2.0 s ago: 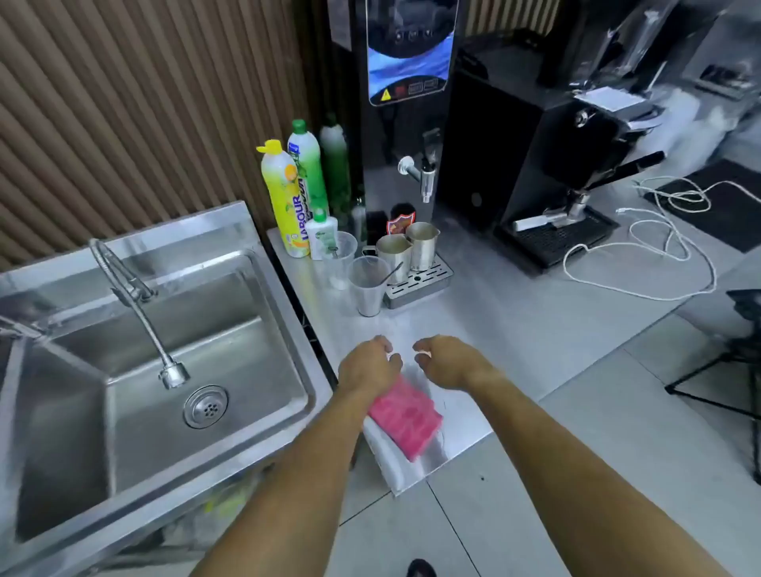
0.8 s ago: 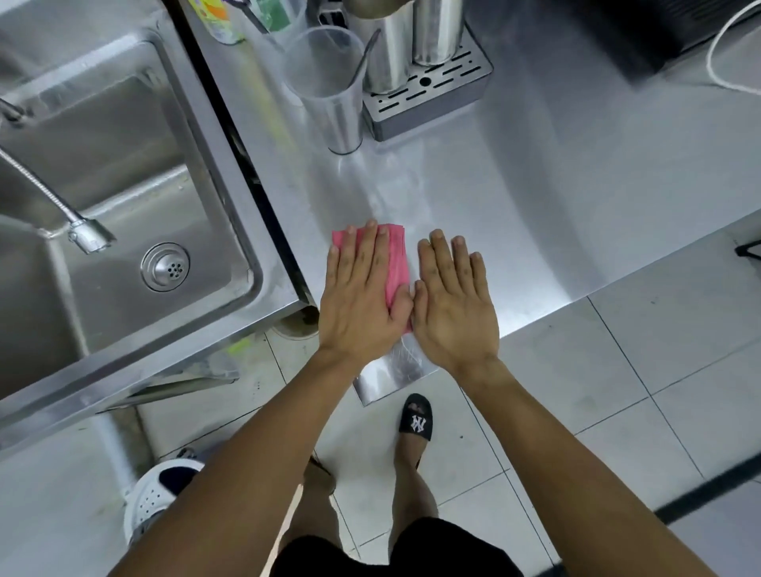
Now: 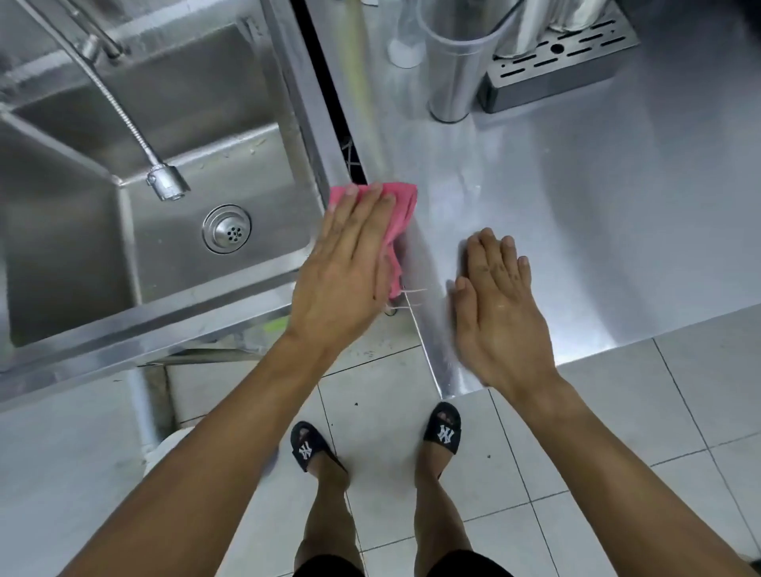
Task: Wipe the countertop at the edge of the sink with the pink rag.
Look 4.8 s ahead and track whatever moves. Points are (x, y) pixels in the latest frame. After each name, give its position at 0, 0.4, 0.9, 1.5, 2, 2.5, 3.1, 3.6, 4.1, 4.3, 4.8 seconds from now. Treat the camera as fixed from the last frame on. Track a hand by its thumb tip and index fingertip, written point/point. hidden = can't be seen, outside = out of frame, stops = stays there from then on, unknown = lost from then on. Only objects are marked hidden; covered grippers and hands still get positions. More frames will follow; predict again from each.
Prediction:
pink rag: (378, 228) (298, 270) (204, 295) (179, 301) (138, 311) (91, 329) (97, 337) (75, 345) (27, 362) (40, 367) (7, 369)
left hand: (378, 244)/(375, 196) (314, 283)/(297, 247) (210, 304)/(198, 274) (201, 306)/(184, 276) (158, 316)/(145, 288) (135, 328)/(104, 309) (113, 336)/(92, 316) (69, 341)/(49, 325) (22, 362)/(4, 345) (33, 372)/(22, 347) outside
right hand: (469, 280)/(479, 238) (353, 284)/(349, 238) (306, 305)/(301, 261) (259, 303)/(251, 268) (254, 300)/(249, 265) (196, 333)/(181, 304) (180, 334)/(156, 312) (184, 333)/(162, 311) (142, 343)/(117, 327) (107, 360)/(79, 341) (69, 369)/(54, 347)

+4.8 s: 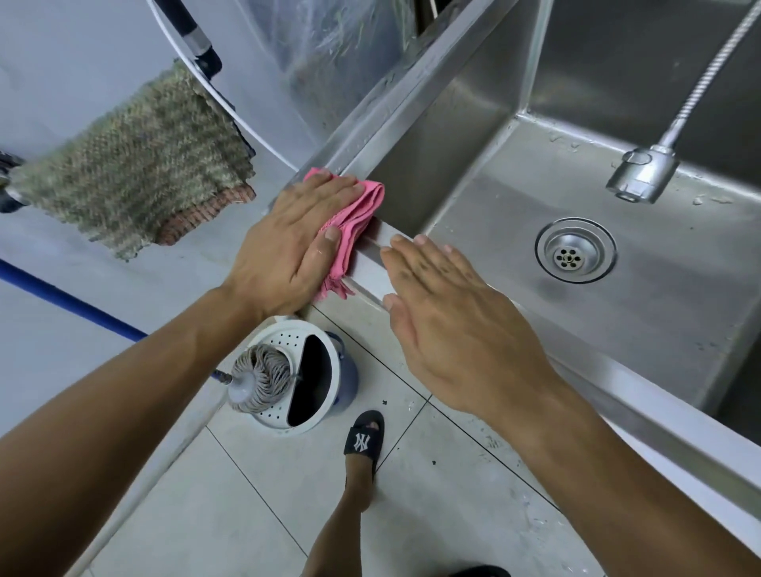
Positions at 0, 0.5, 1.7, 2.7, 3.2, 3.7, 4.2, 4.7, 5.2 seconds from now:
pink rag: (342, 225) (332, 200) (371, 156) (372, 105) (385, 86) (400, 66) (406, 47) (441, 13) outside
left hand: (334, 222)/(353, 187) (322, 198)/(331, 154) (373, 153)/(382, 106) (336, 199)/(344, 151) (342, 189)/(351, 133) (361, 150)/(371, 103) (385, 125)/(395, 86) (418, 68)/(427, 33) (441, 67)/(444, 36)
right hand: (394, 294)/(392, 246) (384, 289)/(390, 241) (375, 287)/(381, 241) (359, 128)/(347, 96) (386, 100)/(369, 74) (400, 64)/(403, 32) (414, 57)/(416, 6) (444, 22)/outside (461, 17)/outside

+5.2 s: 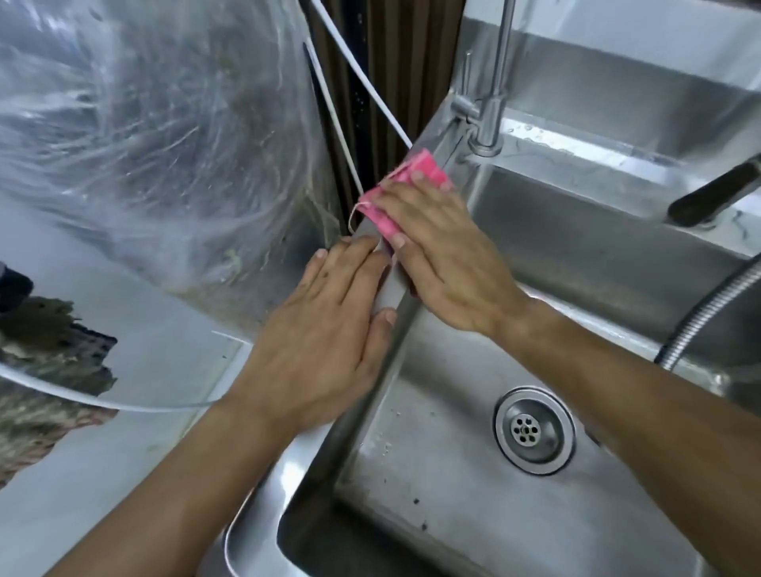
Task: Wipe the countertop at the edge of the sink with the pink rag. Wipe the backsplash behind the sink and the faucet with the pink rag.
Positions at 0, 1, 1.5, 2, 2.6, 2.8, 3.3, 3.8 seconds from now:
pink rag: (402, 194) (424, 137) (426, 115) (431, 115) (431, 114) (429, 102) (438, 138) outside
left hand: (385, 309)/(380, 251) (427, 254)/(422, 195) (424, 259)/(418, 206) (424, 256)/(420, 196) (422, 263)/(418, 204) (420, 262)/(420, 201) (422, 261)/(416, 205) (462, 184)/(453, 141)
right hand: (399, 230)/(375, 196) (423, 155)/(413, 122) (412, 130)/(412, 101) (413, 136)/(419, 103) (415, 132)/(427, 95) (411, 116)/(421, 94) (442, 151)/(428, 132) outside

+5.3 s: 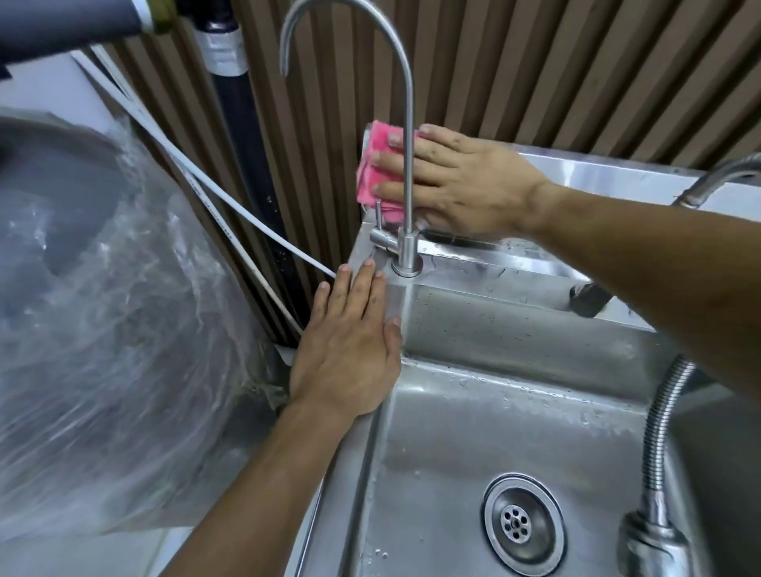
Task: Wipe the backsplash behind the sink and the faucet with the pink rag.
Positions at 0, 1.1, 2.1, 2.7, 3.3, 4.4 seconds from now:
pink rag: (390, 170) (404, 188) (486, 168) (544, 167) (457, 240) (440, 244)
left hand: (393, 313)/(381, 264) (393, 312)/(382, 260) (393, 286)/(380, 247) (394, 285)/(381, 249) (392, 287)/(378, 249) (393, 292)/(377, 253)
right hand: (407, 205)/(372, 162) (429, 217)/(387, 189) (464, 197)/(485, 149) (522, 190)/(526, 153) (422, 267)/(433, 226) (429, 283)/(412, 228)

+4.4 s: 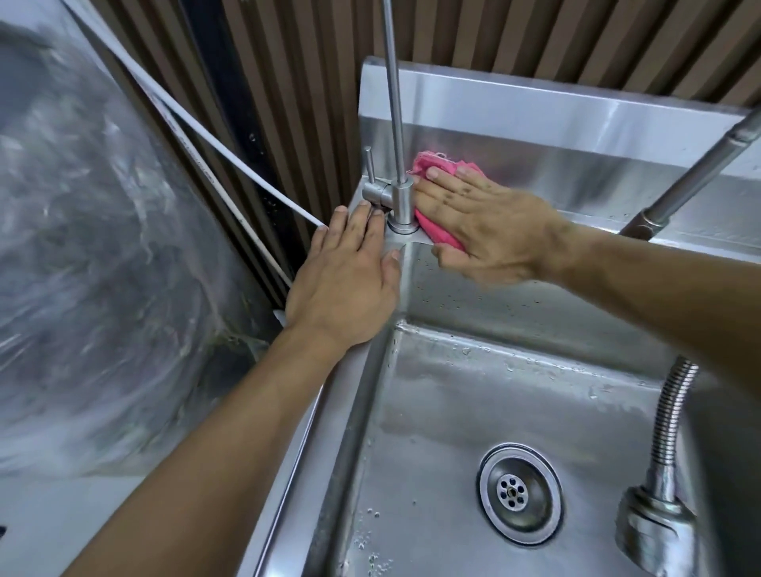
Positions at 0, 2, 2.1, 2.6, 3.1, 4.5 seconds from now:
pink rag: (444, 198) (417, 182) (444, 187) (501, 210) (546, 245) (546, 237)
left hand: (390, 248)/(375, 207) (394, 256)/(378, 216) (390, 256)/(376, 214) (393, 253)/(379, 217) (402, 262)/(383, 220) (478, 236)/(482, 191)
right hand: (430, 240)/(414, 180) (411, 262)/(403, 171) (420, 270)/(421, 182) (472, 239)/(495, 182) (499, 227)/(555, 203) (507, 231)/(548, 202)

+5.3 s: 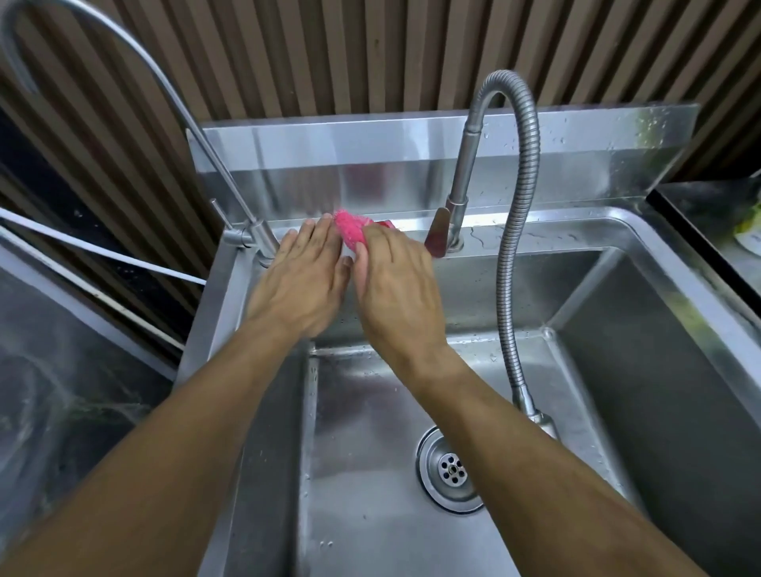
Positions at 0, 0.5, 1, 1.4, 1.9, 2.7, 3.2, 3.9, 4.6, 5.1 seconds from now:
pink rag: (366, 233) (660, 100) (487, 133) (508, 128) (512, 124) (526, 138) (502, 136) (641, 126) (507, 202) (487, 217)
left hand: (344, 254)/(336, 217) (374, 223)/(358, 170) (392, 219)/(376, 146) (393, 209)/(382, 133) (387, 208)/(383, 138) (402, 199)/(397, 124) (424, 170)/(425, 108) (421, 170)/(416, 102) (388, 199)/(385, 137) (387, 250)/(381, 213)
right hand: (362, 244)/(367, 227) outside/(728, 52) (477, 177)/(481, 117) (478, 166)/(482, 112) (487, 161)/(489, 110) (474, 156)/(496, 97) (455, 169)/(463, 111) (633, 122)/(658, 83) (477, 229)/(466, 186) (476, 250)/(461, 207)

